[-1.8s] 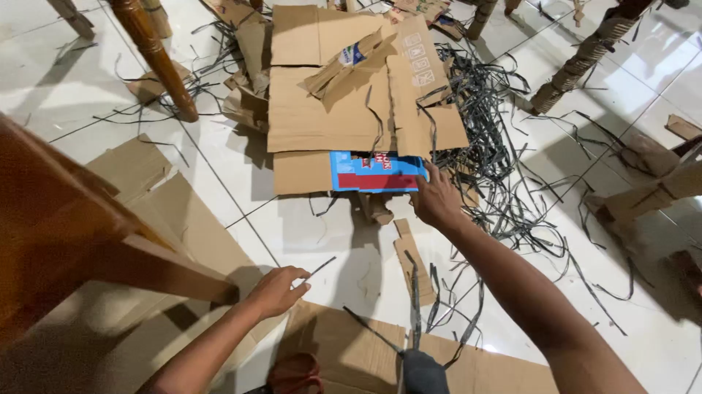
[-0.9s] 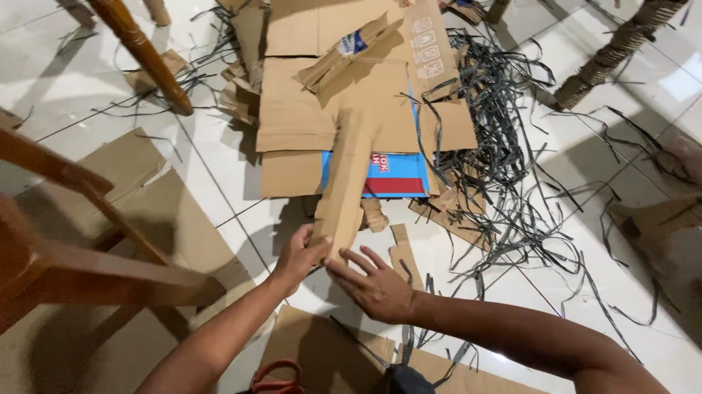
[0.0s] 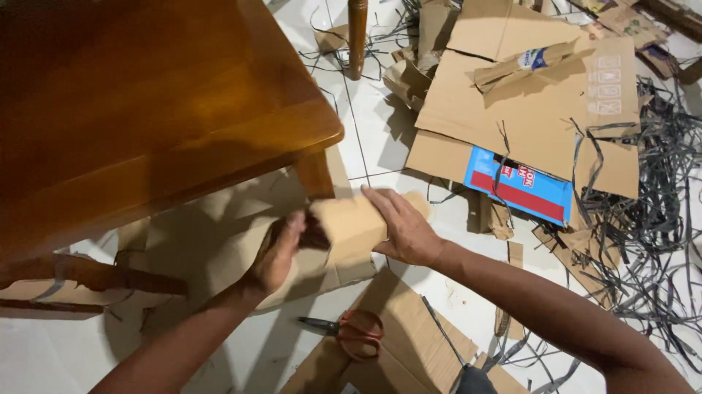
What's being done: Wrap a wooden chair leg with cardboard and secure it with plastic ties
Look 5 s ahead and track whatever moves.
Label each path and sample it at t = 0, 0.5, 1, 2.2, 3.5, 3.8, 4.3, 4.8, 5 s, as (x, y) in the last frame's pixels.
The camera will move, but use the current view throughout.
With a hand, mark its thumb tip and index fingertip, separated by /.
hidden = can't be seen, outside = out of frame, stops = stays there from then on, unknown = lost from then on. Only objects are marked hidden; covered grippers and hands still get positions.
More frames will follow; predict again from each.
folded cardboard strip: (356, 224) (327, 198) (320, 193) (323, 196) (315, 204) (321, 201) stops
long black plastic tie: (441, 328) (441, 328) (441, 328) (441, 328) (452, 333) (455, 280) (430, 228) (463, 239) (463, 239)
wide black plastic tie: (529, 324) (529, 324) (529, 324) (529, 324) (529, 324) (496, 328) (468, 260) (484, 264) (486, 269)
left hand: (298, 215)/(313, 207) (326, 211)/(281, 170) (336, 189)/(327, 173) (327, 172)/(313, 154) (328, 203)/(320, 191) (324, 200)/(321, 191) (317, 195)/(321, 187) (301, 194)/(305, 185) (305, 193)/(308, 186)
right hand: (361, 251)/(363, 188) (310, 219)/(339, 159) (314, 220)/(323, 161) (304, 217)/(322, 193) (431, 317)/(439, 313) (436, 242)/(443, 242) (457, 235)/(454, 235) (499, 288)/(490, 266) (494, 284)/(491, 269)

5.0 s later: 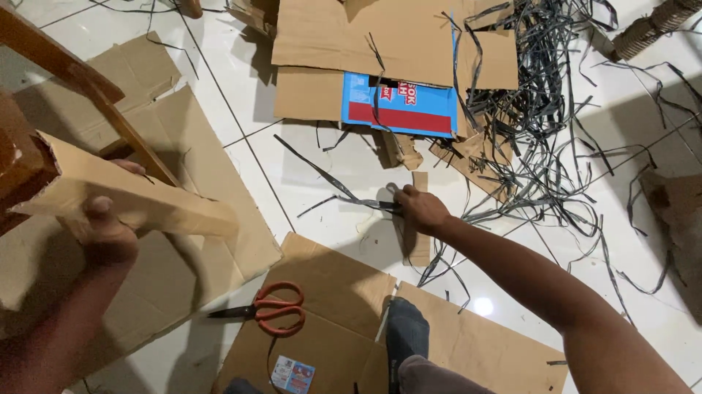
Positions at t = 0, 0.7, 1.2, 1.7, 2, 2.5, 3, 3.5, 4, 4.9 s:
folded cardboard strip: (137, 195) (151, 196) (145, 203) (147, 203) (145, 199) (159, 203) (143, 217) (148, 211) (143, 215) (120, 228)
short black plastic tie: (380, 79) (380, 79) (380, 79) (380, 79) (379, 78) (238, 152) (124, 225) (111, 207) (101, 213) (141, 209)
wide black plastic tie: (380, 205) (350, 196) (350, 196) (350, 196) (350, 196) hidden hidden hidden hidden hidden
left hand: (108, 194)/(127, 179) (133, 202)/(93, 188) (186, 223)/(148, 221) (174, 233)/(163, 240) (168, 233)/(155, 250) (168, 232)/(155, 239) (155, 232)/(145, 235) (106, 220)/(104, 209) (69, 218)/(65, 212) (91, 209)/(100, 206)
right hand: (401, 212)/(396, 198) (395, 197)/(395, 201) (369, 210)/(367, 211) (375, 153)/(373, 147) (369, 110)/(365, 102) (246, 158)/(232, 152) (78, 226)/(90, 170) (114, 215)/(116, 177) (111, 214)/(115, 174) (126, 203)/(133, 174)

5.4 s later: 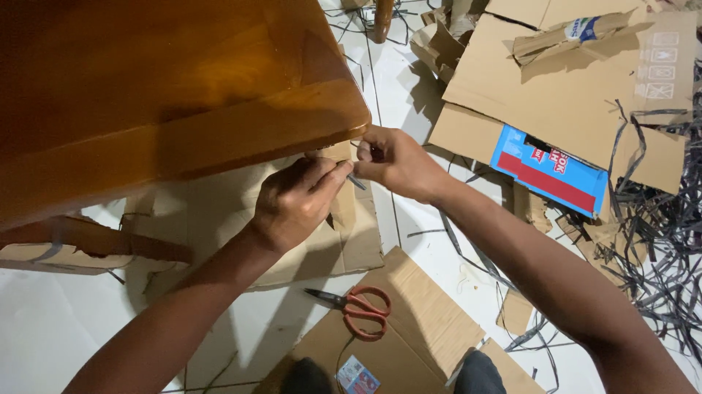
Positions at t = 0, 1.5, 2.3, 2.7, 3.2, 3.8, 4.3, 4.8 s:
short black plastic tie: (354, 177) (358, 177) (348, 174) (348, 173) (342, 171) (345, 180) (342, 166) (350, 160)
left hand: (344, 168)/(347, 165) (348, 169)/(350, 164) (341, 172)/(335, 176) (338, 172)/(334, 180) (334, 176)/(332, 178) (337, 178)/(333, 182) (340, 184)/(325, 185) (351, 189)/(344, 193)
right hand: (350, 168)/(364, 163) (364, 191)/(364, 190) (356, 175)/(360, 175) (353, 175)/(353, 173) (352, 181)/(350, 180) (354, 178)/(353, 176) (360, 151)/(362, 161) (361, 143)/(359, 152)

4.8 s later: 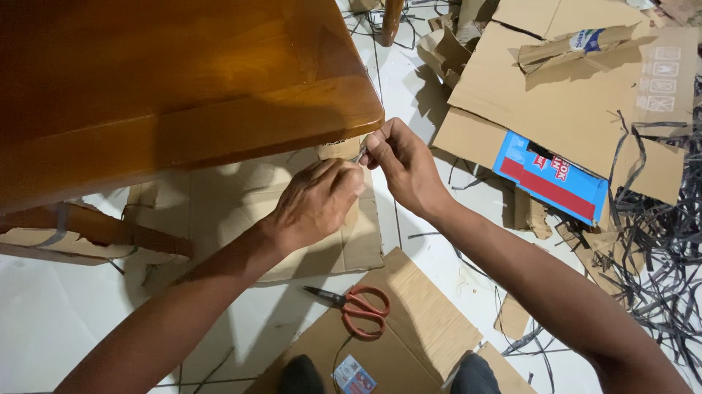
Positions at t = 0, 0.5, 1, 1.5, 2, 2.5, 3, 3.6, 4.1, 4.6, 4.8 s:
folded cardboard strip: (347, 186) (347, 183) (347, 185) (345, 159) (341, 157) (352, 178) (354, 177) (356, 191) (349, 175) (351, 192) (351, 194)
short black plastic tie: (360, 155) (358, 160) (358, 172) (359, 164) (366, 159) (361, 156) (362, 155) (366, 159) (373, 170) (378, 156) (379, 157)
left hand: (361, 184)/(353, 188) (360, 184)/(348, 190) (351, 185)/(348, 192) (362, 184)/(361, 190) (378, 189)/(378, 193) (360, 177)/(360, 175) (360, 182)/(357, 183) (358, 171)/(355, 180) (376, 176)/(367, 180) (369, 173)/(364, 167) (354, 170)/(364, 154)
right hand: (371, 139)/(369, 149) (370, 164)/(371, 165) (373, 176)/(377, 188) (374, 160)/(366, 177) (372, 159)/(365, 171) (370, 153)/(376, 164) (380, 158)/(373, 162) (374, 163)/(366, 159) (365, 165)/(361, 157) stops

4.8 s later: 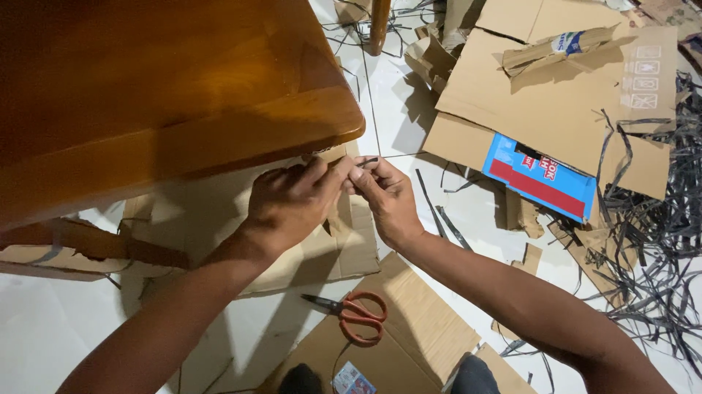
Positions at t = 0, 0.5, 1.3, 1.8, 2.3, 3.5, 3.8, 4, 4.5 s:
short black plastic tie: (364, 162) (365, 162) (355, 167) (352, 162) (348, 157) (349, 164) stops
left hand: (339, 175)/(349, 160) (344, 166)/(345, 161) (345, 168)/(343, 164) (334, 165)/(346, 157) (331, 162)/(347, 154) (336, 165)/(333, 171) (332, 161)/(331, 175) stops

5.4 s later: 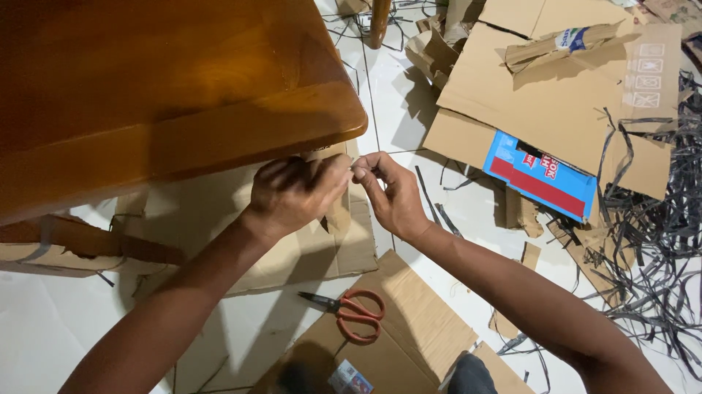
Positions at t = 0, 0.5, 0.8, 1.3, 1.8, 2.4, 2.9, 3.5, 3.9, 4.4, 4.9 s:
folded cardboard strip: (335, 197) (335, 196) (338, 196) (332, 192) (327, 184) (327, 183) (322, 189) stops
thin black plastic tie: hidden hidden hidden hidden hidden hidden hidden (606, 316) (606, 316) (633, 321) (601, 310)
left hand: (343, 166)/(332, 166) (347, 165)/(334, 173) (344, 166)/(329, 176) (337, 177)/(304, 182) (354, 192)/(334, 154) (348, 199)/(338, 169) (336, 213)/(305, 195) (407, 283)/(404, 278) (461, 293)/(455, 290) stops
right hand: (359, 169)/(356, 172) (360, 166)/(358, 171) (362, 161)/(358, 168) (365, 180)/(364, 175) (332, 208)/(344, 164) (331, 210)/(337, 178) (393, 270)/(389, 260) (476, 305)/(473, 296) (602, 314)/(596, 315) (652, 323)/(653, 320) (617, 307)/(619, 293)

